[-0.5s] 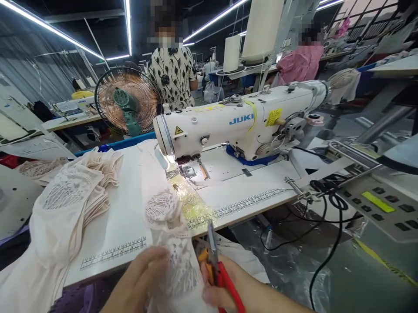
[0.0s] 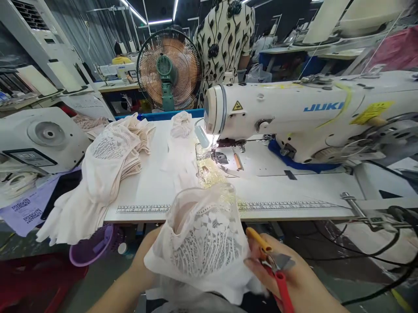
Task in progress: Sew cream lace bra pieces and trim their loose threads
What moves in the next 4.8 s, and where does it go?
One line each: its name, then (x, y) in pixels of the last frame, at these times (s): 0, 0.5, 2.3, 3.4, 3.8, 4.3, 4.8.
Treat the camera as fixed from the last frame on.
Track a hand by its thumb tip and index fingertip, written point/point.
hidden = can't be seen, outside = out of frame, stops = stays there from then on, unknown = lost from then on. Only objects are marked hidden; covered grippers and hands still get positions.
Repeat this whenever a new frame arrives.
red and yellow handled scissors: (273, 265) (240, 262) (227, 236) (209, 227) (204, 233) (201, 234) (201, 235)
cream lace bra: (202, 243) (195, 260) (206, 265) (206, 263) (204, 270) (204, 271) (208, 272)
right hand: (247, 261)/(255, 266) (229, 264)/(234, 266) (235, 243)/(234, 240) (213, 240)/(224, 232) (212, 241)/(221, 235) (210, 245)/(219, 236) (214, 244)/(220, 239)

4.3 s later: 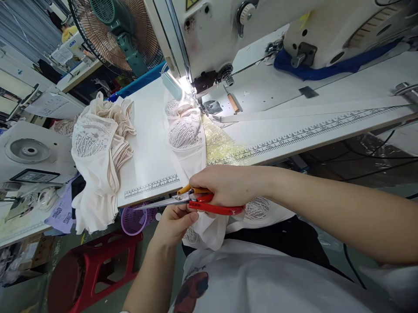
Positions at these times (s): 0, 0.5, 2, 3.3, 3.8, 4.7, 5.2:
red and yellow handled scissors: (193, 199) (194, 201) (242, 228) (300, 195) (250, 227) (274, 237) (284, 250)
cream lace bra: (206, 230) (211, 229) (208, 229) (225, 221) (219, 225) (220, 227) (225, 229)
left hand: (198, 215)/(203, 210) (202, 213)/(208, 211) (205, 214)/(201, 222) (222, 228)/(218, 228) (203, 226)/(205, 227) (195, 231)/(196, 235) (197, 223)/(200, 223)
right hand: (206, 207)/(211, 197) (211, 204)/(214, 198) (233, 244)/(255, 238) (277, 199)/(279, 193) (244, 228)/(252, 227) (271, 227)/(263, 233) (274, 237)/(273, 246)

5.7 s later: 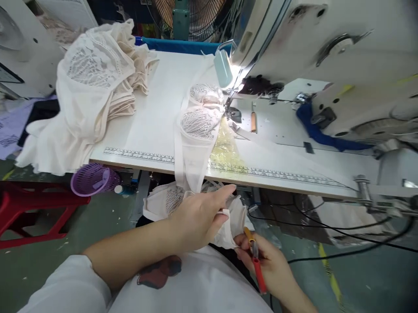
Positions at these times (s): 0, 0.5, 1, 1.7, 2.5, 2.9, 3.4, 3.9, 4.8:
red and yellow handled scissors: (255, 256) (286, 231) (298, 221) (266, 241) (264, 240) (243, 234) (216, 241) (231, 249) (269, 255)
cream lace bra: (229, 226) (247, 234) (244, 229) (234, 224) (230, 226) (208, 221) (183, 228) (176, 227) (181, 228)
left hand: (224, 214)/(236, 188) (253, 230)/(271, 197) (251, 222)/(244, 233) (240, 213)/(235, 220) (234, 210)/(225, 218) (209, 204)/(213, 208) (172, 202)/(175, 206) (147, 196)/(147, 197) (141, 189)/(136, 188)
right hand: (238, 247)/(244, 252) (255, 229)/(266, 227) (260, 220)/(271, 220) (270, 263)/(263, 251) (248, 240)/(268, 249) (220, 229)/(227, 219) (210, 237)/(209, 238) (233, 244)/(230, 251) (248, 251)/(249, 249)

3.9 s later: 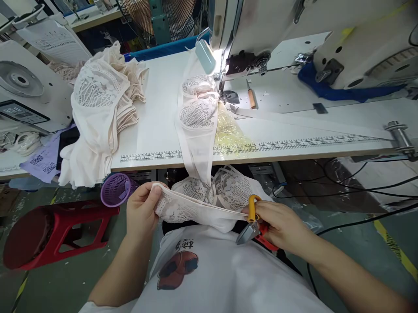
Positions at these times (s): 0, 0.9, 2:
red and yellow handled scissors: (253, 225) (293, 224) (224, 199)
cream lace bra: (195, 211) (199, 211) (198, 198)
left hand: (162, 186)/(163, 189) (157, 184)/(152, 184) (184, 187)/(190, 187)
right hand: (255, 221)/(253, 227) (269, 223)/(272, 223) (228, 195)/(222, 194)

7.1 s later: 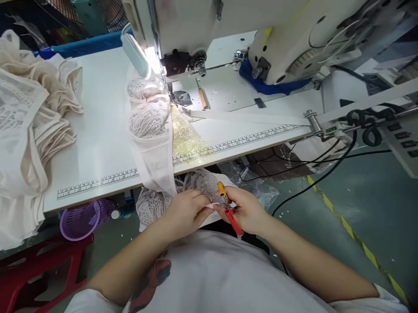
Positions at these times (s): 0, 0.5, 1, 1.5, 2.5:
red and yellow handled scissors: (229, 209) (231, 202) (228, 203) (227, 205) (248, 194)
cream lace bra: (211, 214) (211, 210) (208, 207) stops
left hand: (212, 207)/(210, 211) (210, 203)/(212, 207) (199, 202)/(203, 206) (194, 195)/(195, 204) (197, 197)/(200, 205)
right hand: (216, 206)/(222, 207) (213, 203)/(220, 201) (224, 226)/(230, 203) (222, 229)/(230, 207) (234, 210)/(240, 195)

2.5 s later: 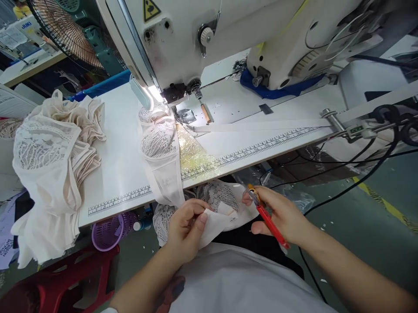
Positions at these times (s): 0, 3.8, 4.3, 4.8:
red and yellow handled scissors: (261, 209) hidden hidden (289, 206)
cream lace bra: (216, 224) outside (211, 255) (200, 227)
left hand: (205, 214)/(209, 222) outside (127, 233)/(138, 235) (159, 246)/(167, 238)

